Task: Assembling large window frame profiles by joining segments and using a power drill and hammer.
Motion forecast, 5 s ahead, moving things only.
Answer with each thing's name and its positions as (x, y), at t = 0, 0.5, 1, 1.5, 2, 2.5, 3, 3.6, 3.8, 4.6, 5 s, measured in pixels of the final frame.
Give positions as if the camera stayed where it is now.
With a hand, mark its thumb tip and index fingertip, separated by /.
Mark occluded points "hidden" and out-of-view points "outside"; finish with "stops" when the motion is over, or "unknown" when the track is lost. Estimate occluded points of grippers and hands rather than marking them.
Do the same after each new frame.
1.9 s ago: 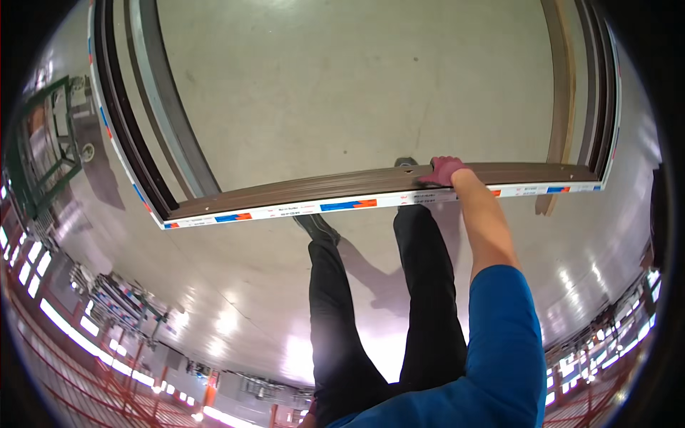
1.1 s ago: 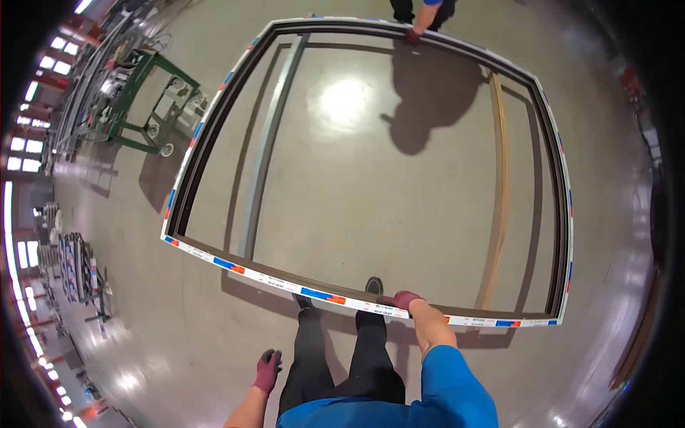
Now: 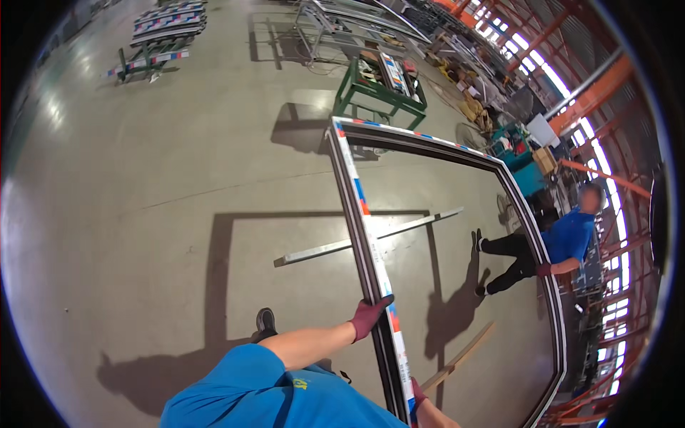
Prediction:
large brown window frame: (382, 305) (399, 259) (380, 205) (374, 139) (374, 110) (375, 90) (360, 68) (348, 69) (339, 68) (324, 55) (317, 61)
left hand: (389, 296)/(384, 302) (402, 235)/(395, 246) (380, 171)/(363, 184) (368, 110)/(363, 124) (367, 74)/(359, 94) (367, 56)/(356, 76) (352, 38)/(347, 56) (338, 37)/(332, 54) (329, 37)/(327, 49) (319, 29)/(317, 42) (320, 35)/(317, 46)
right hand: (402, 375)/(392, 384) (422, 346)/(412, 353) (425, 287)/(417, 294) (419, 220)/(412, 226) (415, 179)/(409, 185) (407, 146)/(401, 151) (389, 118)/(384, 122) (362, 93)/(357, 97) (353, 93)/(348, 96) (341, 75)/(337, 82) (335, 60)/(332, 72)

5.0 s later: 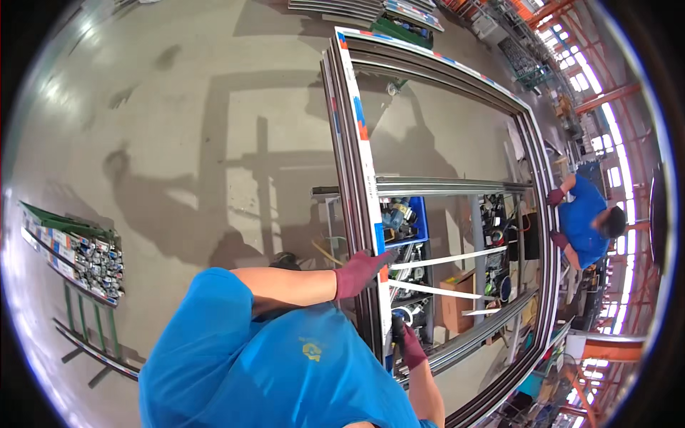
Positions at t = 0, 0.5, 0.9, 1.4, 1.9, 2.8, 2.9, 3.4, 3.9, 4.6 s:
large brown window frame: (375, 257) (347, 261) (293, 238) (211, 225) (224, 220) (321, 244) stops
white guide strip: hidden hidden (380, 272) (350, 242) (362, 242) (363, 329) (341, 332) (360, 357) (364, 371) (371, 391)
left hand: (394, 255)/(381, 260) (346, 229)/(339, 238) (303, 192)/(306, 191) (214, 124)/(223, 127) (229, 123)/(237, 129) (313, 154)/(308, 118) (330, 200)/(353, 167) (339, 262)/(346, 260) (350, 288)/(355, 286) (305, 220)/(309, 219)
right hand: (402, 319)/(392, 320) (367, 306)/(356, 305) (324, 284)/(318, 281) (324, 286)/(332, 286) (338, 285)/(346, 282) (363, 383)/(373, 381) (348, 382)/(362, 376) (350, 383)/(359, 379) (328, 356)/(359, 353) (361, 358)/(371, 350)

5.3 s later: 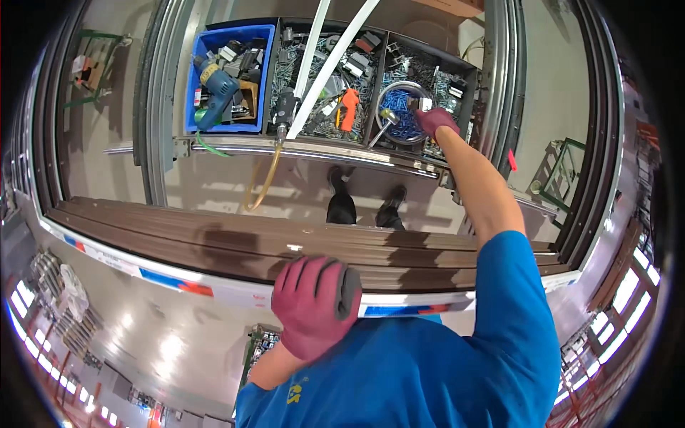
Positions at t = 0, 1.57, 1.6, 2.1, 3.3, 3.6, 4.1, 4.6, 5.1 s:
small metal block marked 2: (424, 104) (422, 184) (421, 185) (419, 224) (440, 267) (435, 263) (401, 194) (240, 132) (179, 115)
wooden-handled hammer: (416, 109) (540, 199) (543, 194) (486, 160) (474, 192) (464, 169) (426, 172) (412, 115) (422, 137)
left hand: (349, 280)/(339, 263) (408, 189)/(397, 159) (408, 191)/(395, 159) (399, 237)/(384, 187) (412, 286)/(394, 223) (408, 282)/(388, 218) (398, 205)/(359, 163) (300, 124)/(277, 112) (200, 131)/(188, 126)
right hand: (414, 112)/(429, 118) (543, 185)/(530, 168) (546, 186)/(534, 164) (495, 180)/(486, 180) (474, 217)/(469, 217) (464, 218)/(460, 214) (427, 183)/(422, 187) (395, 119)/(405, 126) (438, 162)/(442, 134)

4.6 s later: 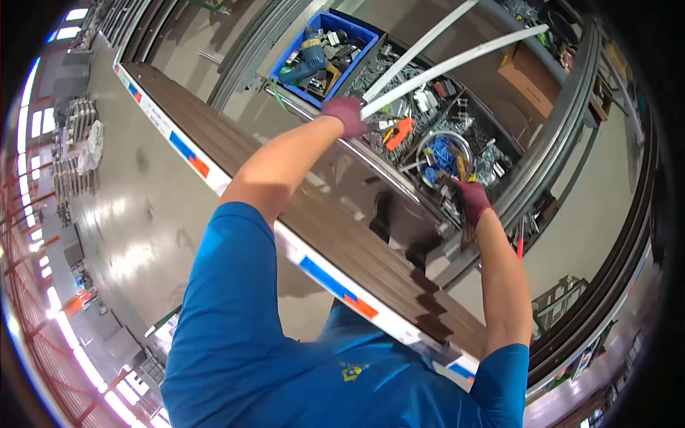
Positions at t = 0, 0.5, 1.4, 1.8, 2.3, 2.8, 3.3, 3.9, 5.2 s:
large brown window frame: (289, 233) (289, 233) (289, 233) (289, 233) (291, 281) (299, 301) (301, 300) (307, 302) (285, 318)
small metal block marked 2: (322, 112) (276, 65) hidden hidden hidden hidden hidden hidden hidden
wooden-handled hammer: (463, 182) (462, 205) (457, 196) (453, 187) stops
blue power drill: (308, 60) (308, 60) (495, 144) (523, 210) (470, 241) (469, 253) (468, 254) (468, 265) (467, 264)
left hand: (368, 133)/(355, 113) (284, 89)/(278, 79) (388, 224)/(363, 167) (245, 159)/(244, 160) (231, 196)/(222, 206) (227, 206)/(225, 214) (224, 205)/(217, 215) (232, 208)/(229, 219) (203, 217)/(204, 222)
right hand: (447, 177)/(452, 189) (462, 233)/(479, 212) (511, 149)/(473, 126) (562, 226)/(541, 180) (515, 223)/(485, 188) (523, 218)/(496, 186) (529, 225)/(489, 177) (522, 248)/(486, 177) (515, 238)/(490, 190)

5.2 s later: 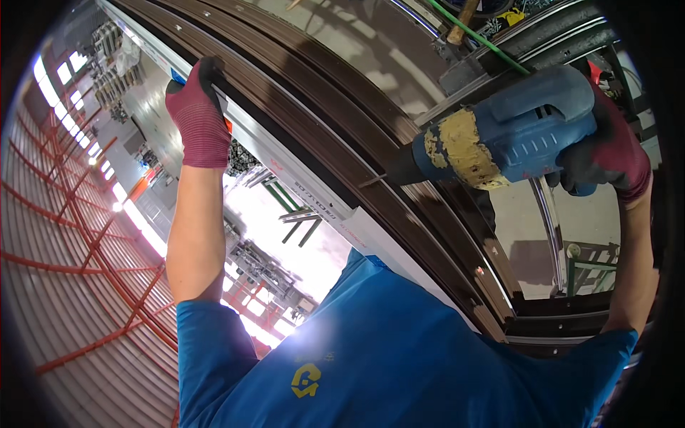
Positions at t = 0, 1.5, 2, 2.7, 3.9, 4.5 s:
large brown window frame: (276, 150) (268, 160) (317, 121) (598, 183) stops
blue power drill: (498, 137) (479, 134) (560, 76) hidden outside hidden
left hand: (207, 61)/(208, 66) (201, 65)/(201, 69) (234, 44)/(232, 44) unknown
right hand: (573, 143)/(554, 72) (552, 158)/(514, 73) (631, 100)/(599, 58) unknown

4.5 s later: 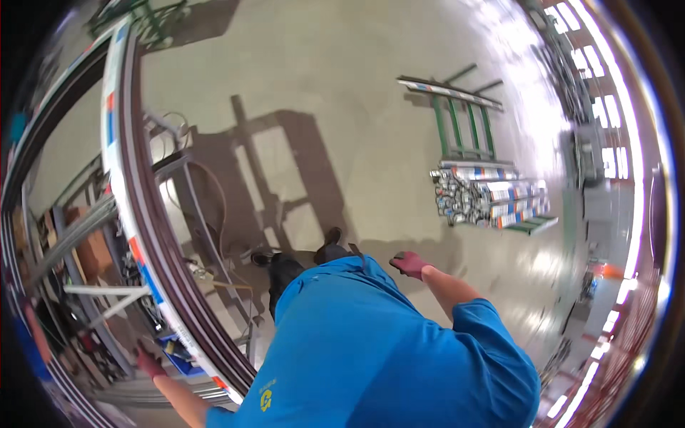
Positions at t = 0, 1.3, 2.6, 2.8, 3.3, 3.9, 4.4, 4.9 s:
long taped aluminium profile: (452, 94) (452, 94) (479, 105) (483, 108) (478, 71) (476, 74) (466, 75) (468, 53)
left hand: (140, 345)/(132, 342) (340, 91)/(330, 91) (469, 55)/(467, 47) (455, 54)/(450, 46) (505, 55)/(506, 48) (487, 58)/(483, 56) (473, 46)/(462, 30) (462, 144)/(440, 116)
right hand: (389, 262)/(393, 268) (427, 104)/(424, 111) (466, 99)/(468, 109) (484, 98)/(478, 101) (487, 42)/(478, 42) (471, 70)/(459, 69) (471, 72)/(460, 69) (474, 62)/(469, 64)

